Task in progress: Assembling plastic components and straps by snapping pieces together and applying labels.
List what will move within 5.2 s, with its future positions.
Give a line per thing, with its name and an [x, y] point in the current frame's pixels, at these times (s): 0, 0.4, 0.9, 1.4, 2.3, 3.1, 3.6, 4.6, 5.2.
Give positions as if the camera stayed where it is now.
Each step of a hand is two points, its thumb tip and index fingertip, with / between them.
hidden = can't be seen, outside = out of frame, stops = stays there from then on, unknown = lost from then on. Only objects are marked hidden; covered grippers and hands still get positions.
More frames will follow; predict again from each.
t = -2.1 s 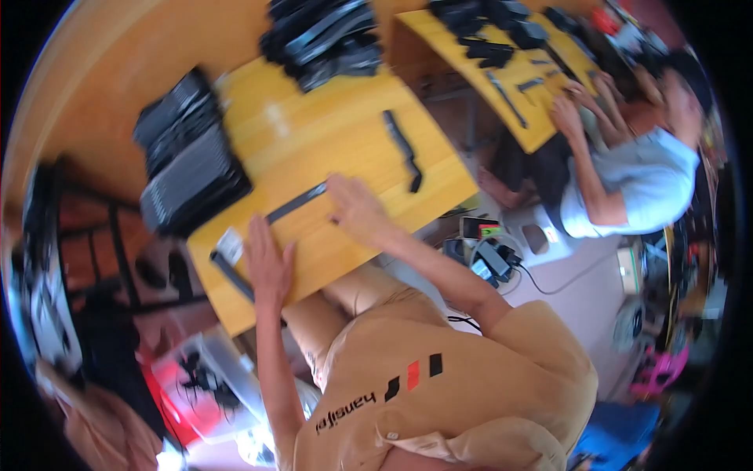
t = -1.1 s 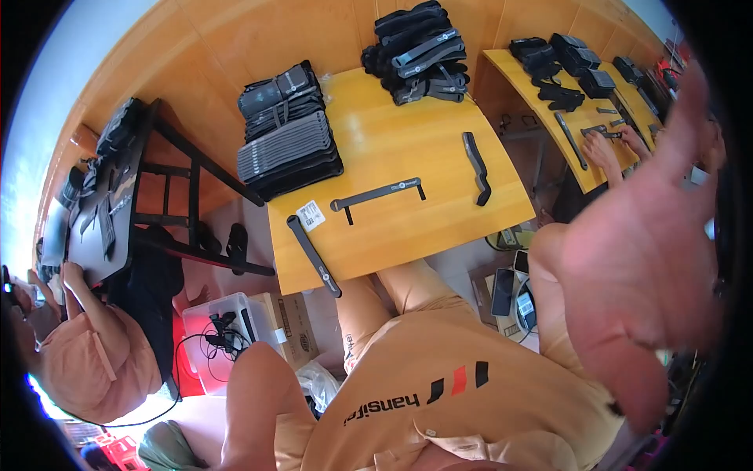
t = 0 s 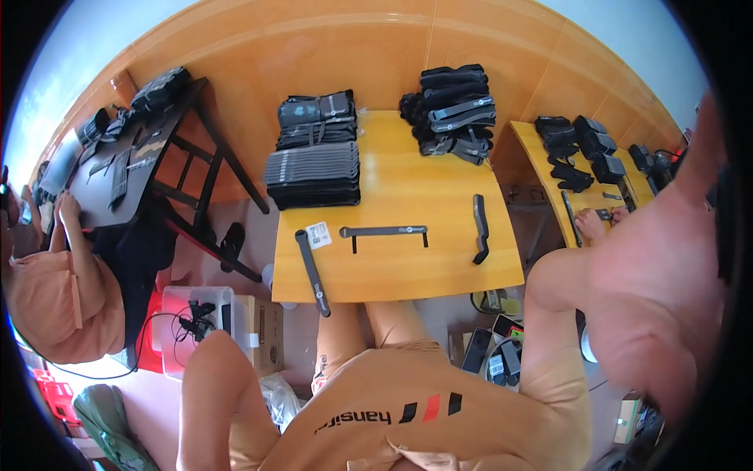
small stack of grey straps: [312, 273] [312, 273] [312, 273] [307, 267] [330, 246] [314, 264] stops

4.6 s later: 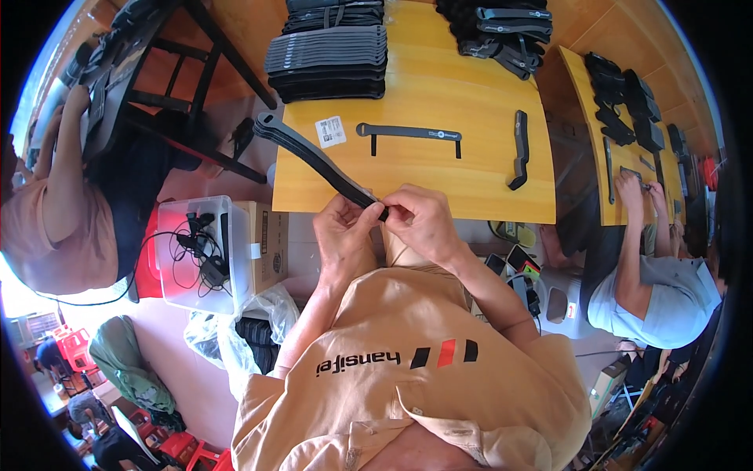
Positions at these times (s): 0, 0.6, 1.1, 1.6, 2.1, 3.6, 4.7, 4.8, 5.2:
small stack of grey straps: [321, 164] [318, 165] [340, 172] [327, 167] [337, 171] [351, 174] [409, 225] [399, 225] [377, 252]
left hand: [378, 205]/[370, 196] [379, 203]/[371, 196] [377, 207]/[377, 196] [373, 202]/[369, 190] [377, 211]/[375, 200] [375, 229]/[382, 243] [386, 262]/[405, 238] [393, 248]/[409, 230] [373, 265]/[400, 250]
right hand: [391, 210]/[386, 202] [394, 212]/[391, 206] [401, 212]/[396, 206] [398, 216]/[391, 202] [397, 221]/[394, 214] [383, 227]/[380, 220] [416, 248]/[426, 259] [404, 260]/[415, 267] [470, 175]/[470, 191]

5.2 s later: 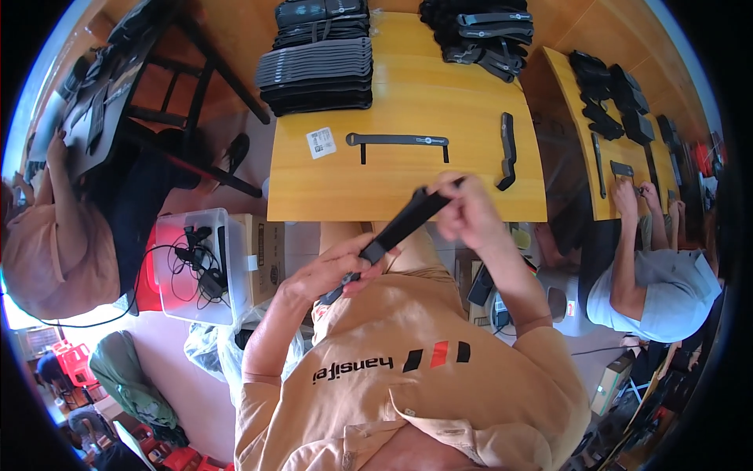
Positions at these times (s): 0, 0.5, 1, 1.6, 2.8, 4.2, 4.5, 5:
small stack of grey straps: [368, 256] [288, 234] [308, 185] [305, 179] stops
single grey strap with logo: [421, 212] [575, 171] [506, 140] [424, 196] [397, 152] stops
left hand: [366, 268]/[391, 253] [287, 240]/[305, 238] [310, 182]/[303, 179] [407, 197]/[399, 162] [353, 151]/[354, 151] [352, 148]/[349, 150] unknown
right hand: [456, 176]/[457, 192] [603, 145]/[598, 168] [542, 165]/[539, 152] [458, 191]/[448, 181] [450, 157]/[447, 151] stops

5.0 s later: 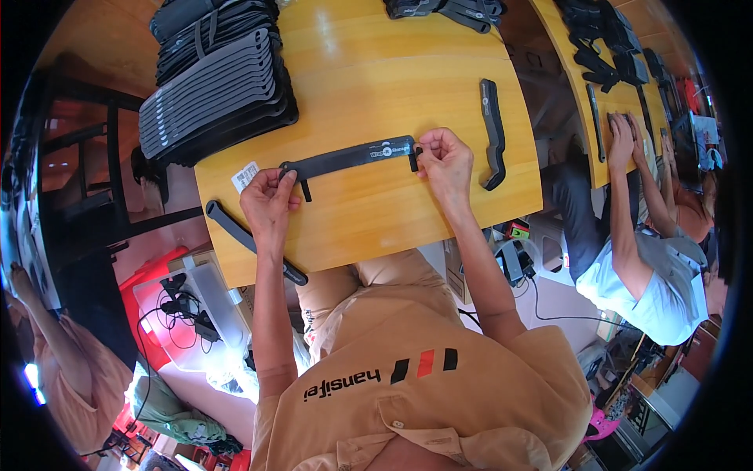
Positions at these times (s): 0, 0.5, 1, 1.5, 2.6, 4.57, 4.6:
left hand: [291, 172]/[288, 174] [290, 171]/[288, 174] [290, 170]/[287, 174] [291, 170]/[288, 174] [290, 165]/[285, 172] [368, 184]/[334, 142] [365, 185]/[330, 144]
right hand: [419, 145]/[420, 144] [418, 145]/[420, 144] [416, 144]/[419, 142] [418, 145]/[420, 144] [414, 142]/[417, 141] [389, 185]/[391, 147] [390, 185]/[391, 146]

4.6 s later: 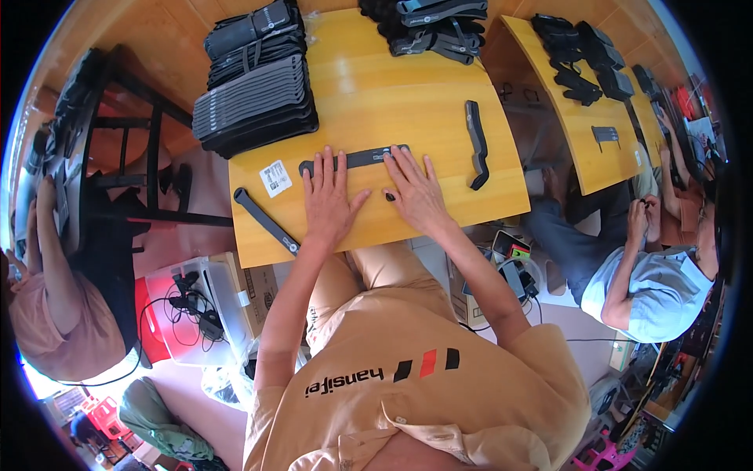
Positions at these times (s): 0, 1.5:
small stack of grey straps: [267, 221] [266, 245]
left hand: [369, 189]/[342, 152] [266, 235]/[263, 235]
right hand: [391, 189]/[391, 154] [335, 265]/[324, 238]

